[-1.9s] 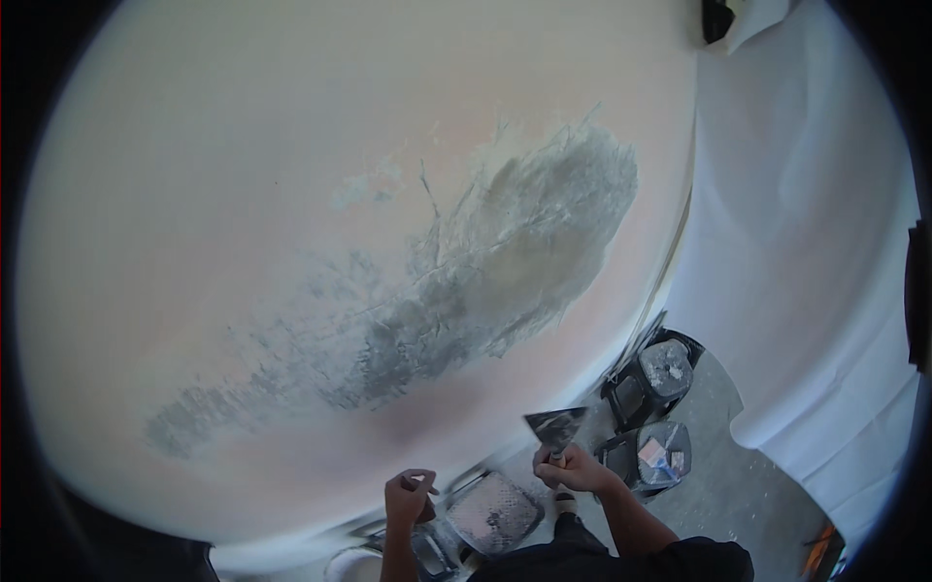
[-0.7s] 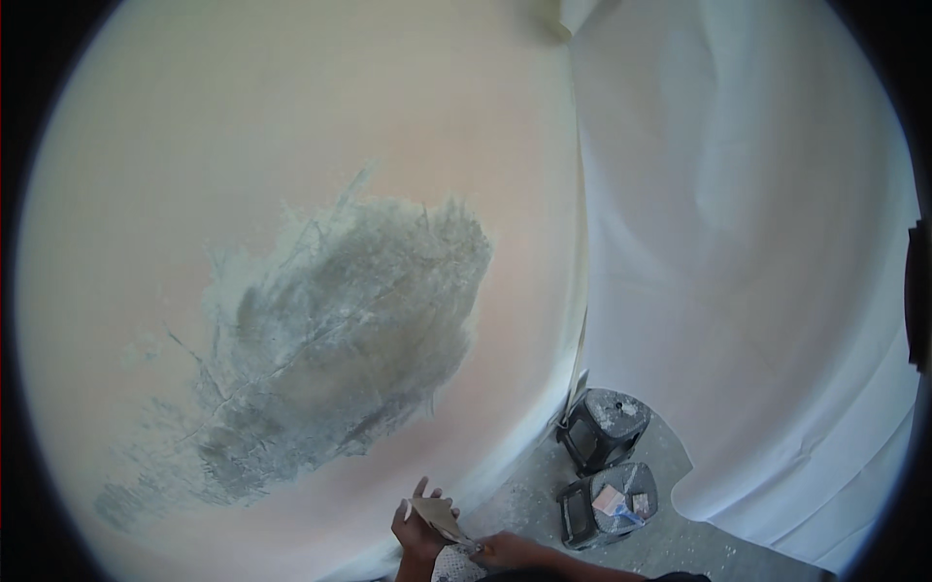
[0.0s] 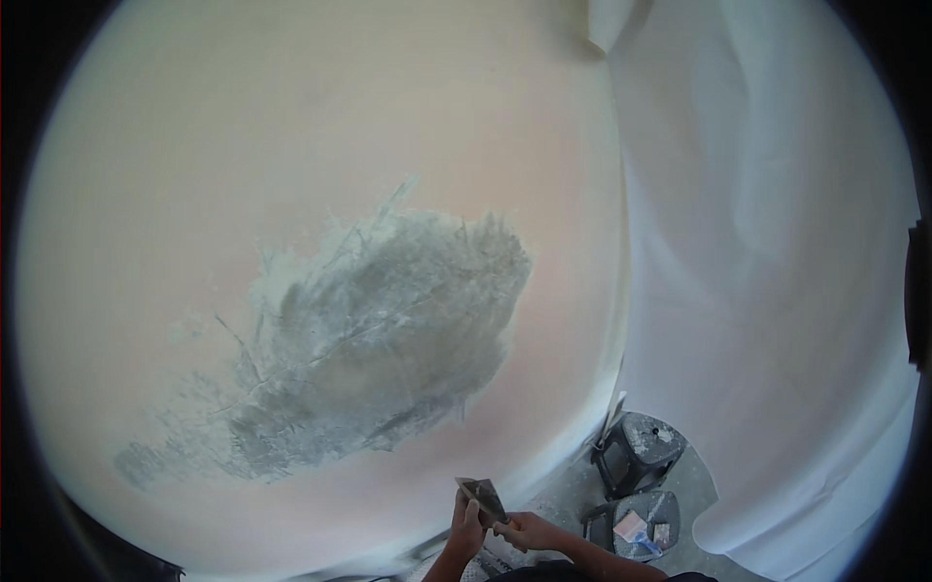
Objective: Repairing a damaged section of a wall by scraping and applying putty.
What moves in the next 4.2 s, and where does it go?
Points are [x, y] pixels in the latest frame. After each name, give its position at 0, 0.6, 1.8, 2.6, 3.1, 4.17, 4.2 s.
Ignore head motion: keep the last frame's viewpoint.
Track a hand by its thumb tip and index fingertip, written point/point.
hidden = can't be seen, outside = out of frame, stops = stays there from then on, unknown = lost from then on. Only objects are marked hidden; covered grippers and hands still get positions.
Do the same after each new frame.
metal putty knife with orange handle: [489, 502] [422, 473] [249, 402] [302, 382] [311, 381] stops
folded piece of sandpaper: [469, 490] [328, 541] [249, 552] [270, 574] [252, 569] [263, 559] [264, 558]
left hand: [465, 496]/[478, 488] [333, 540]/[335, 541] [254, 548]/[253, 548] [274, 569]/[272, 566] [255, 562]/[254, 562] [269, 554]/[267, 552] [270, 554]/[267, 552]
right hand: [492, 527]/[498, 532] [438, 494]/[420, 456] [261, 431]/[248, 379] [306, 410]/[302, 369] [308, 405]/[310, 368] [308, 416]/[312, 380] [307, 416]/[312, 380]

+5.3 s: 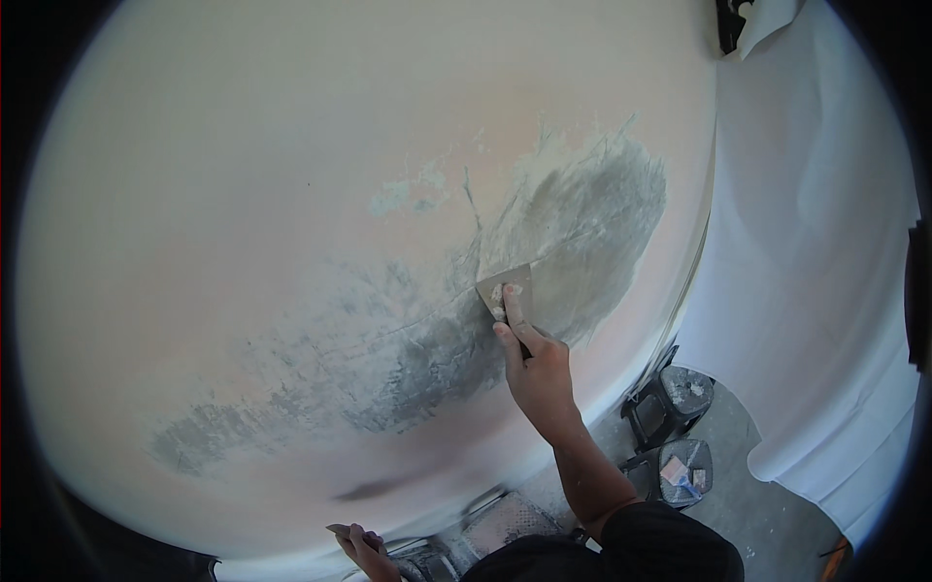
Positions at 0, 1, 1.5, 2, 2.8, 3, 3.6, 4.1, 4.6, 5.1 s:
folded piece of sandpaper: [345, 533] [334, 536] [342, 530] [341, 534] [335, 527] [334, 526] [332, 522] [337, 515] [348, 515] [347, 529]
left hand: [354, 527]/[349, 525] [343, 530]/[342, 532] [352, 523]/[346, 522] [349, 529]/[345, 529] [347, 521]/[343, 523] [345, 519]/[341, 521] [345, 516]/[341, 520] [348, 509]/[344, 513] [361, 510]/[356, 515] [359, 523]/[357, 531]

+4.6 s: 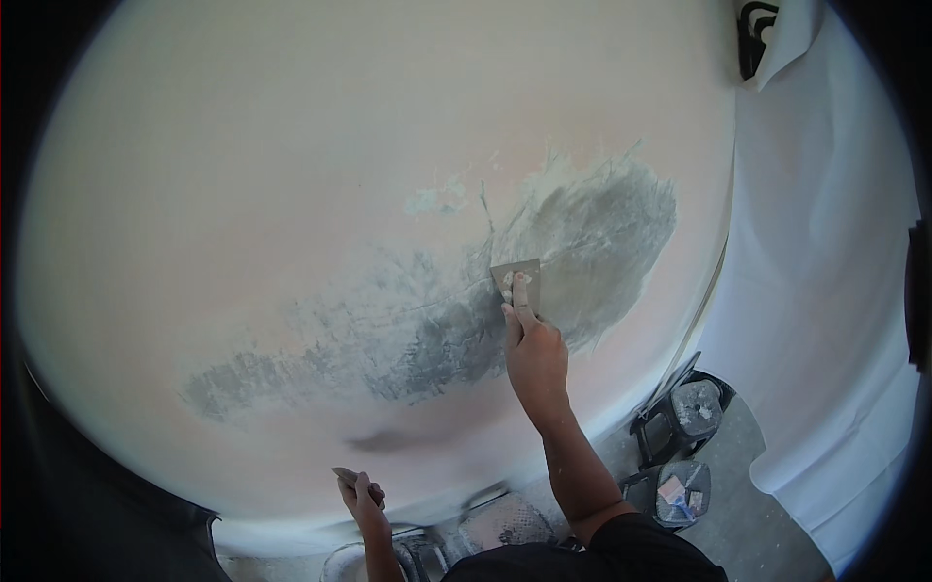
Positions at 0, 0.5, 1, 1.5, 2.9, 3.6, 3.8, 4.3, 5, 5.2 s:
metal putty knife with orange handle: [517, 284] [519, 280] [518, 280] [520, 256] [568, 320] [559, 389] [675, 276] [495, 380] [568, 301] [504, 363]
folded piece of sandpaper: [351, 479] [348, 490] [350, 491] [347, 496] [367, 504] [452, 460] [442, 464] [406, 486] [470, 468] [498, 488]
left hand: [363, 475]/[358, 479] [360, 486]/[356, 493] [362, 485]/[359, 490] [363, 488]/[357, 493] [377, 499]/[372, 506] [487, 463]/[468, 463] [473, 469]/[457, 468] [431, 489]/[420, 489] [487, 468]/[481, 471] [513, 490]/[506, 491]
right hand: [504, 312]/[518, 279] [509, 308]/[519, 278] [507, 309]/[518, 277] [512, 283]/[521, 248] [561, 349]/[576, 309] [593, 411]/[589, 412] [673, 315]/[676, 308] [549, 383]/[544, 373] [570, 361]/[578, 345] [554, 372]/[553, 365]

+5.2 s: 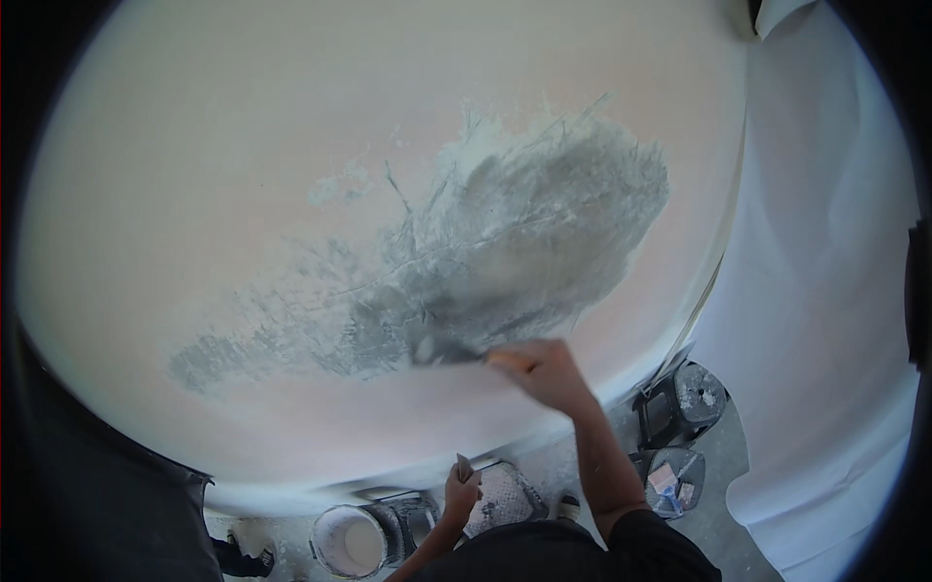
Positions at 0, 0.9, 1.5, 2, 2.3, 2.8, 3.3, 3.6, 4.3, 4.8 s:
metal putty knife with orange handle: [441, 351] [460, 319] [662, 322] [525, 353] [546, 306] [544, 310] [471, 392] [421, 398] [397, 349] [398, 336]
folded piece of sandpaper: [463, 467] [417, 480] [446, 466] [462, 449] [443, 468] [391, 468] [427, 473] [394, 465] [338, 456] [353, 464]
left hand: [478, 470]/[472, 471] [432, 485]/[427, 485] [464, 467]/[461, 469] [484, 447]/[479, 447] [468, 467]/[462, 468] [414, 466]/[405, 466] [449, 468]/[442, 469] [417, 468]/[410, 466] [359, 460]/[351, 457] [372, 469]/[365, 466]
right hand: [495, 364]/[497, 355] [509, 345]/[516, 342] [654, 368]/[637, 377] [541, 381]/[538, 382] [562, 345]/[556, 355] [553, 351]/[546, 359] [486, 431]/[482, 427] [421, 455]/[414, 437] [390, 367]/[392, 369] [381, 337]/[395, 337]

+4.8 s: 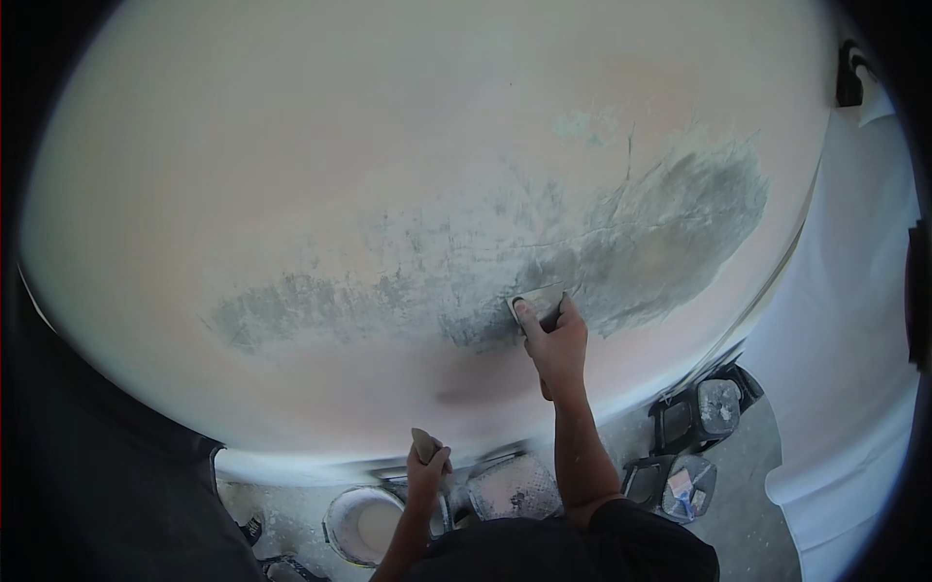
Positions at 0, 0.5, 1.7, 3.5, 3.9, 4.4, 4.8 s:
metal putty knife with orange handle: [539, 306] [536, 303] [543, 288] [539, 265] [545, 283] [523, 385] [518, 416]
folded piece of sandpaper: [424, 444] [403, 434] [404, 439] [390, 421] [376, 427] [407, 429] [406, 438]
left hand: [446, 451]/[438, 447] [426, 438]/[417, 435] [426, 443]/[418, 440] [414, 425]/[404, 422] [399, 431]/[391, 428] [433, 438]/[422, 429] [427, 458]/[405, 431]
right hand: [521, 304]/[532, 306] [516, 302]/[532, 309] [523, 285]/[539, 303] [518, 260]/[534, 278] [524, 281]/[538, 299] [511, 387]/[523, 392] [507, 419]/[520, 420]

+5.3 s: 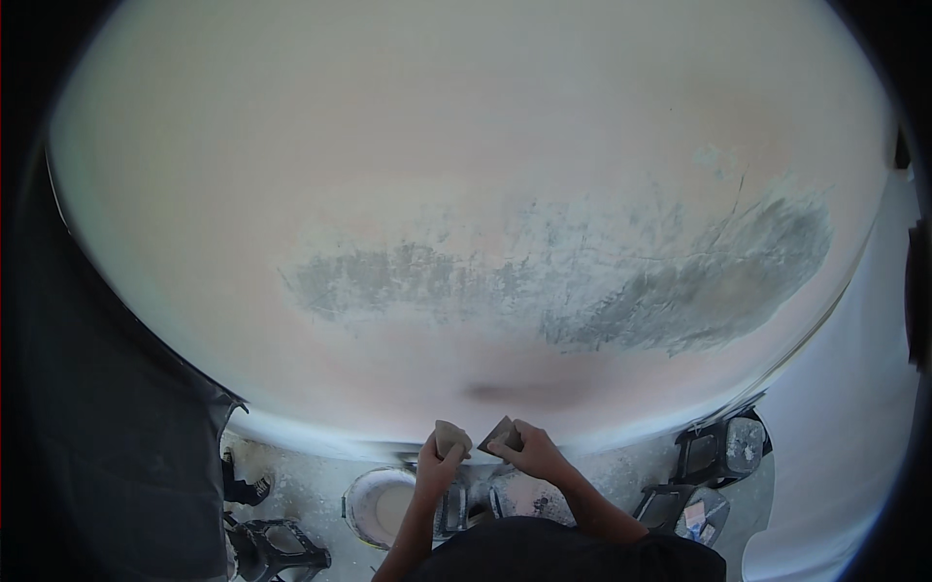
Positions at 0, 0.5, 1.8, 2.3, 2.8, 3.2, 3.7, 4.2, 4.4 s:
metal putty knife with orange handle: [502, 438] [519, 439] [554, 280] [554, 281] [551, 264] [548, 260] [557, 251] [555, 270] [553, 276]
folded piece of sandpaper: [451, 438] [484, 401] [351, 352] [345, 356] [353, 352] [352, 350] [355, 349] stops
left hand: [459, 445]/[458, 432] [497, 402]/[457, 343] [338, 363]/[384, 356] [323, 365]/[367, 370] [330, 366]/[376, 361] [332, 362]/[378, 357] [336, 362]/[383, 356] stops
right hand: [491, 446]/[509, 440] [504, 446]/[521, 443] [526, 281]/[552, 290] [524, 275]/[551, 291] [527, 265]/[551, 281] [524, 260]/[551, 271] [531, 251]/[558, 265] [526, 271]/[552, 279] [521, 272]/[550, 280]

